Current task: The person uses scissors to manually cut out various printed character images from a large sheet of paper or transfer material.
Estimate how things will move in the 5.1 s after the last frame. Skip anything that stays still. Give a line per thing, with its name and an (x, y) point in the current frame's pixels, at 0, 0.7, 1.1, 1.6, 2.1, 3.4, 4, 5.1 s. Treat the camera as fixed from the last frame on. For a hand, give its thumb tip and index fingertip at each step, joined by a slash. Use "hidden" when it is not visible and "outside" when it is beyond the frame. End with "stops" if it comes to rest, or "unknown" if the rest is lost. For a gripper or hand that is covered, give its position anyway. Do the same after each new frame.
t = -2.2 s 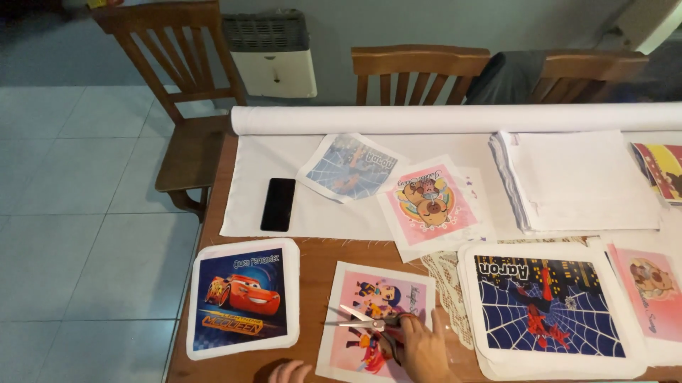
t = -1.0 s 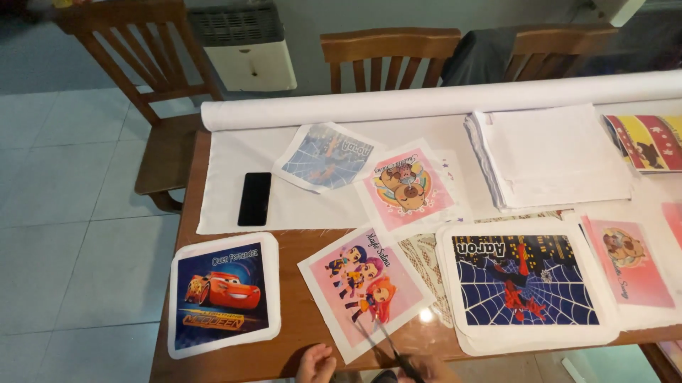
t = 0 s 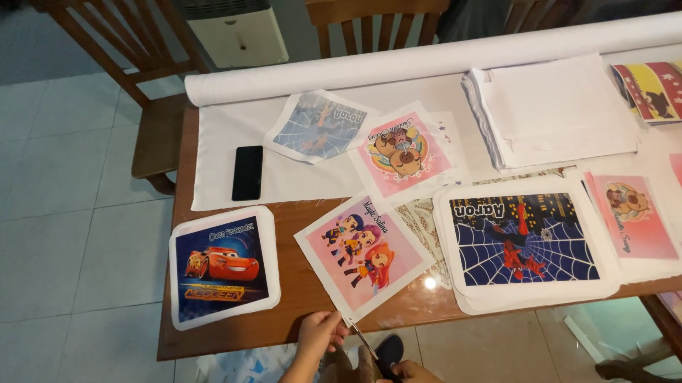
black-handled scissors: (372, 352) (369, 354) (368, 352) (367, 351) (369, 352) (364, 343) (359, 337) (349, 328)
left hand: (340, 312)/(343, 319) (345, 319)/(348, 326) (346, 319)/(348, 326) (347, 319)/(348, 327) (348, 319)/(349, 328) (353, 324)/(353, 335) (352, 331)/(354, 337) (351, 339)/(348, 345)
right hand: (379, 379)/(390, 382) (362, 372)/(374, 380) (361, 371)/(375, 381) (361, 372)/(374, 382) (361, 374)/outside (357, 364)/(373, 375) (351, 358)/(366, 370) (343, 349)/(362, 363)

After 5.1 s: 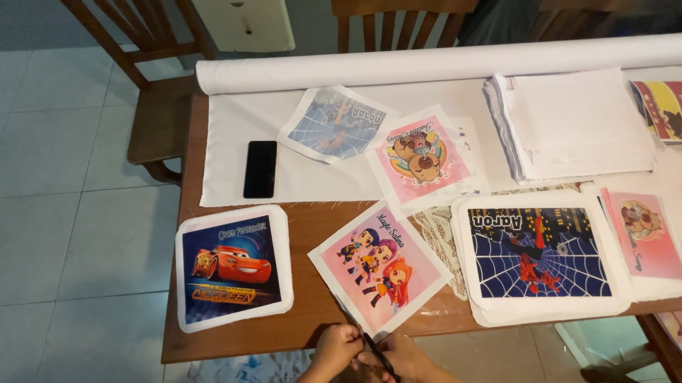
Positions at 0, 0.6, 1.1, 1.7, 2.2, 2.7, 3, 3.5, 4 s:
black-handled scissors: (362, 333) (358, 327) (351, 319) (348, 313) (344, 309) (341, 304) (340, 302) (336, 297) (332, 291)
right hand: (357, 354)/(375, 369) (353, 349)/(369, 351) (347, 345)/(361, 342) (340, 336)/(357, 337) (338, 333)/(359, 341) (336, 330)/(357, 330) (331, 324)/(352, 326) (329, 322)/(351, 327) (326, 314)/(347, 313)

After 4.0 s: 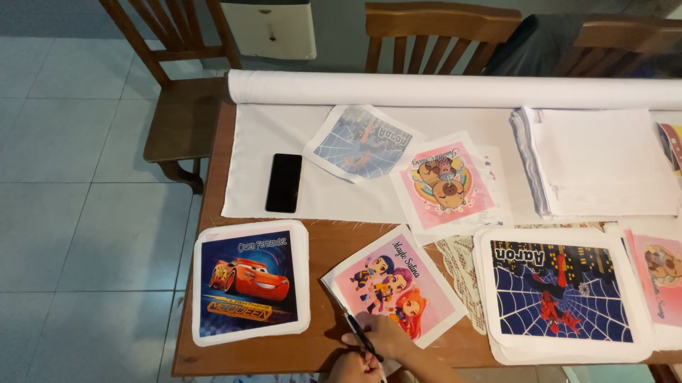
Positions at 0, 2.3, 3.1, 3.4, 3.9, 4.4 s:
black-handled scissors: (347, 314) (442, 295) (414, 341) (422, 307) (421, 341) (446, 363)
pink print with three cartoon girls: (393, 292) (391, 297) (395, 312) (384, 306) (404, 303) (398, 293)
left hand: (376, 366)/(373, 371) (311, 370)/(314, 359) (351, 297)/(370, 263) (396, 362)/(393, 324) (365, 315)/(379, 290) (342, 304)/(342, 293)
right hand: (341, 338)/(361, 337) (442, 310)/(444, 296) (409, 355)/(421, 336) (442, 329)/(440, 301) (413, 360)/(427, 334) outside

